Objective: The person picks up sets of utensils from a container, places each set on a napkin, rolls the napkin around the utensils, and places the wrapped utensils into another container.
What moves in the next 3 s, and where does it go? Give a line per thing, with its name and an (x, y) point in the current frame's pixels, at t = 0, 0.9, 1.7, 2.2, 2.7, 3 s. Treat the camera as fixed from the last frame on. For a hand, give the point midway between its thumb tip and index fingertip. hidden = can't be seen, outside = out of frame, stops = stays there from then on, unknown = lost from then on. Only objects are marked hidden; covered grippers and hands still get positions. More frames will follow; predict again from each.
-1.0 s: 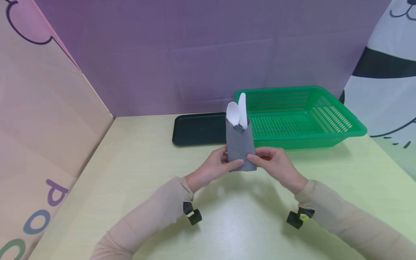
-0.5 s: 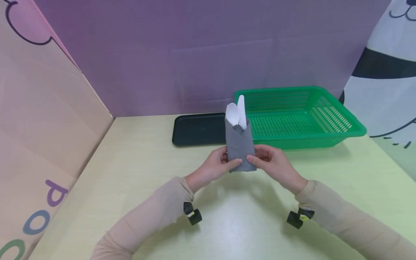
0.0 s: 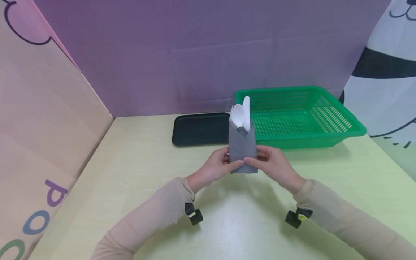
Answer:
gray napkin roll with white utensils: (242, 142) (259, 138) (278, 136) (287, 127) (288, 123) hidden
left hand: (243, 155) (254, 150) (270, 147) (257, 130) (254, 139) unknown
right hand: (246, 153) (262, 149) (281, 147) (290, 137) (291, 133) unknown

